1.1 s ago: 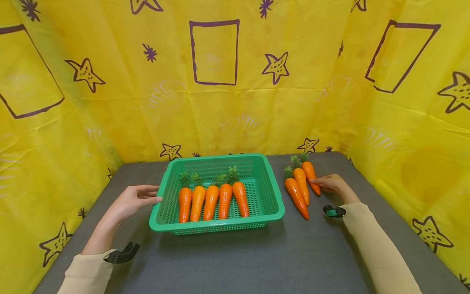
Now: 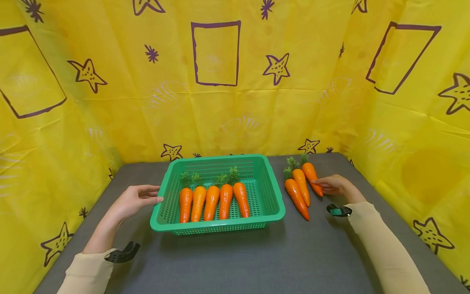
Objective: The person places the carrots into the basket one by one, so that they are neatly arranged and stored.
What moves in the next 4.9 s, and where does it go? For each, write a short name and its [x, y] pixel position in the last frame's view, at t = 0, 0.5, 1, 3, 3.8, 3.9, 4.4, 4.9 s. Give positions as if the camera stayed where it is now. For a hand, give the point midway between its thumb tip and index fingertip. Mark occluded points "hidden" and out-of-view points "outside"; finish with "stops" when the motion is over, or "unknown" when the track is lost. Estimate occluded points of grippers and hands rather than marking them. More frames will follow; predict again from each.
orange toy carrot: [312, 176] [314, 175] [315, 173] [290, 164] [268, 170] [265, 171] [251, 177] [246, 184]
right hand: [315, 183] [317, 182] [317, 179] [291, 169] [268, 173] [265, 173] [250, 179] [244, 187]

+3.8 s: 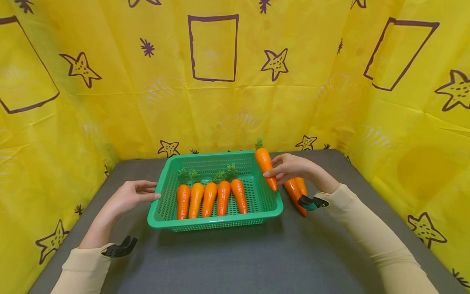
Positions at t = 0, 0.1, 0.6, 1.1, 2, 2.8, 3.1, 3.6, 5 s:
orange toy carrot: [266, 167] [263, 168] [249, 174] [244, 180] [251, 193] stops
right hand: [266, 170] [263, 170] [248, 175] [242, 184] [249, 184] [265, 169] [275, 167] [291, 168] [298, 179]

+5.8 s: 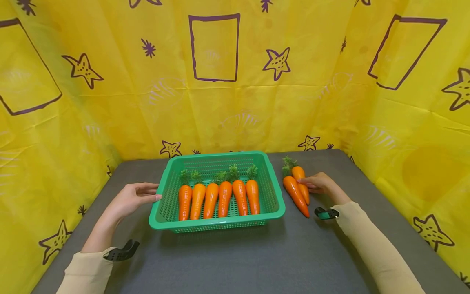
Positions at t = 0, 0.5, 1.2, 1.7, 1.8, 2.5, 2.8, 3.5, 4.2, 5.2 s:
light orange toy carrot: [301, 183] [306, 183] [307, 181] [303, 180] [301, 180] [292, 174] [285, 172] [266, 172] [246, 174] [222, 186]
right hand: [300, 182] [305, 181] [306, 180] [301, 178] [300, 178] [290, 173] [283, 170] [263, 168] [242, 171] [217, 186]

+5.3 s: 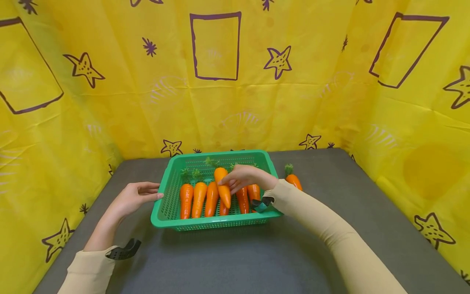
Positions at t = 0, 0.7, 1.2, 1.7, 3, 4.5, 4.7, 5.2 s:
light orange toy carrot: [222, 185] [218, 195] stops
dark orange toy carrot: [295, 183] [295, 183] [295, 183] [295, 183] [295, 183] [298, 192] stops
right hand: [218, 186] [218, 191] [225, 184] [241, 175] [294, 176] [293, 192] stops

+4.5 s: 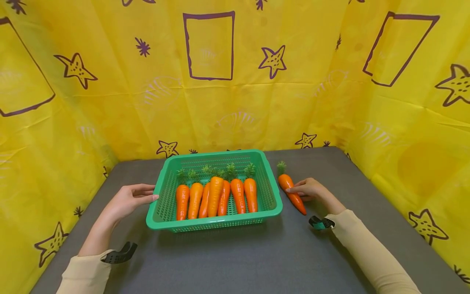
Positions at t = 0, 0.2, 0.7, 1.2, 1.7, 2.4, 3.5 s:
dark orange toy carrot: [292, 192] [292, 192] [292, 190] [292, 182] [289, 174] [279, 167] hidden
right hand: [289, 192] [289, 191] [289, 188] [290, 181] [288, 172] [276, 166] unknown

